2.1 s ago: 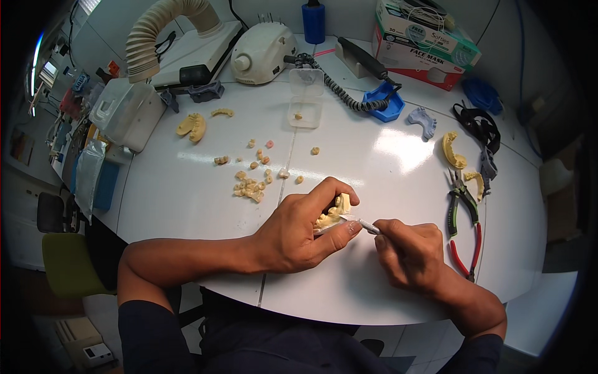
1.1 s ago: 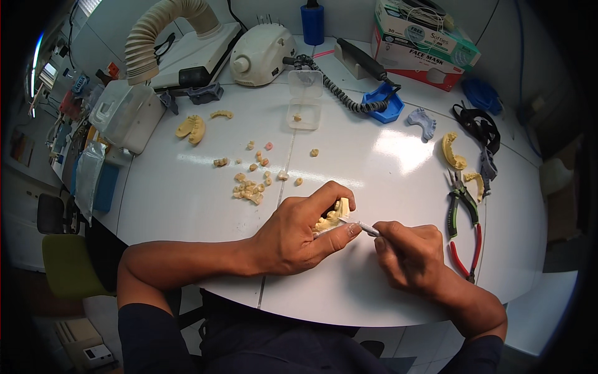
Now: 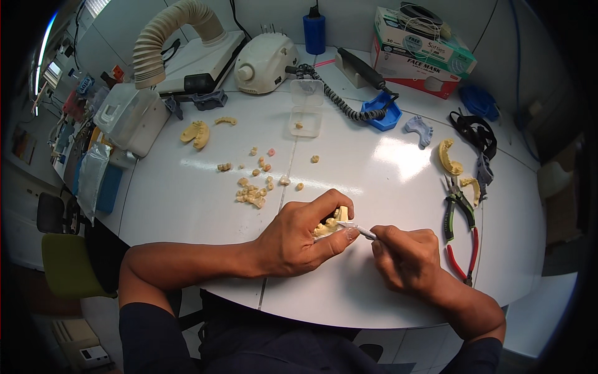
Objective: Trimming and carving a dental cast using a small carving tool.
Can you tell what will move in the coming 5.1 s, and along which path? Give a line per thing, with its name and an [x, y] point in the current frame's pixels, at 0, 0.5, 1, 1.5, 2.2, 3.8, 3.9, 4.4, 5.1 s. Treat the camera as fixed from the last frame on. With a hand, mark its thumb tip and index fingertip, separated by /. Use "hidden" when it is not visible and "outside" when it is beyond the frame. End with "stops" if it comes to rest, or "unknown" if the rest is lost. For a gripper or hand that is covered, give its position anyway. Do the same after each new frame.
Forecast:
yellow dental cast with white base: [332, 223] [323, 219] [320, 208] [325, 205] [320, 199] [337, 215] [333, 216] [333, 219] [335, 222]
metal carving knife: [364, 232] [377, 209] [364, 213] [366, 209] [377, 195] [375, 218] [373, 219] [360, 237] [366, 226]
left hand: [353, 235]/[348, 218] [346, 235]/[337, 211] [304, 223]/[322, 198] [310, 217]/[333, 186] [319, 191]/[343, 179] [333, 210]/[354, 187] [340, 239]/[355, 187] [340, 246]/[352, 190] [344, 246]/[357, 189]
right hand: [377, 245]/[375, 238] [388, 225]/[385, 217] [380, 227]/[378, 215] [383, 224]/[380, 210] [392, 209]/[389, 201] [388, 230]/[387, 217] [382, 235]/[377, 225] [370, 251]/[371, 240] [377, 243]/[379, 235]

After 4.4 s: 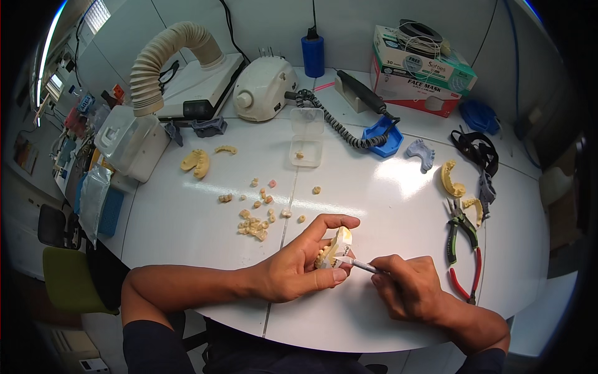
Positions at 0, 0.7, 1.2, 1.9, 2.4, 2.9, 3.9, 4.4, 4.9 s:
metal carving knife: [363, 266] [369, 255] [372, 252] [363, 272] [358, 273] [358, 273] [358, 271] [358, 270] [360, 266]
left hand: [342, 276]/[354, 219] [346, 277]/[359, 219] [336, 281]/[358, 218] [339, 282]/[359, 221] [343, 285]/[361, 227] stops
right hand: [373, 279]/[373, 269] [380, 271]/[381, 264] [383, 266]/[384, 258] [373, 280]/[385, 283] [370, 282]/[383, 284] [369, 282]/[384, 283] [369, 279]/[384, 282] stops

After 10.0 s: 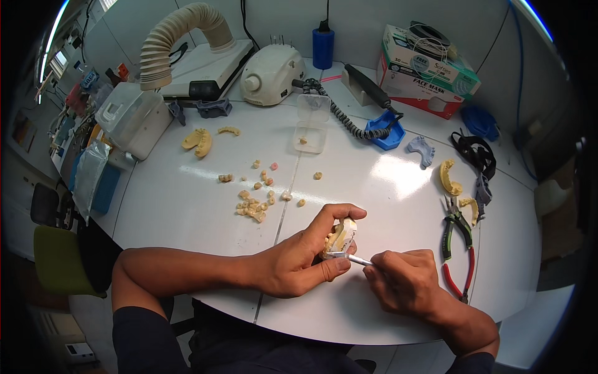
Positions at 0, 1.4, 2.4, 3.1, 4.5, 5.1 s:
left hand: [346, 266]/[361, 212] [348, 267]/[359, 224] [349, 266]/[359, 222] [349, 263]/[360, 221] [348, 260]/[356, 228] [351, 259]/[358, 231]

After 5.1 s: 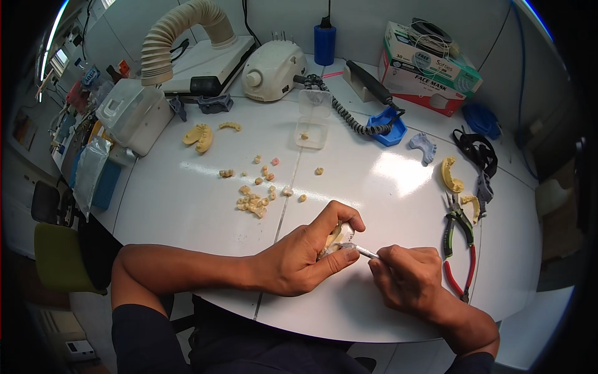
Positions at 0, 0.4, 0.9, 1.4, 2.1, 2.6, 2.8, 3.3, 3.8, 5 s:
left hand: [352, 255]/[359, 227] [350, 263]/[361, 202] [349, 262]/[360, 208] [352, 259]/[358, 223] [350, 260]/[358, 216] [351, 257]/[358, 215] [350, 261]/[359, 209] [352, 258]/[357, 217] [350, 259]/[358, 216] [352, 256]/[361, 219]

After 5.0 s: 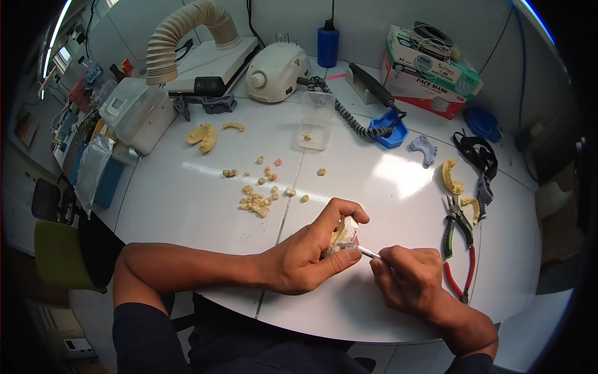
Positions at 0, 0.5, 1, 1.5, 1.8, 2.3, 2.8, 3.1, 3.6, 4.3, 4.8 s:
yellow dental cast with white base: [344, 235] [347, 238] [343, 242] [339, 244] [340, 240] [335, 225] [331, 213] [315, 199] [329, 200] [346, 201] [325, 210]
metal carving knife: [366, 252] [365, 257] [369, 252] [371, 250] [373, 249] [368, 247] [378, 229] [401, 203] [401, 198] [406, 169] [412, 173]
left hand: [353, 256]/[363, 219] [356, 260]/[368, 223] [358, 257]/[365, 229] [361, 256]/[364, 237] [362, 259]/[363, 229] [343, 261]/[353, 185] [307, 248]/[352, 192] [304, 233]/[309, 155] [308, 236]/[340, 189] [351, 207]/[358, 176] [332, 236]/[344, 175]
right hand: [373, 262]/[386, 267] [373, 265]/[384, 270] [375, 262]/[386, 266] [376, 260]/[387, 264] [378, 259]/[389, 263] [376, 254]/[383, 257] [385, 240]/[388, 241] [406, 219]/[403, 218] [405, 212]/[399, 212] [414, 174]/[395, 186] [413, 187]/[395, 201]

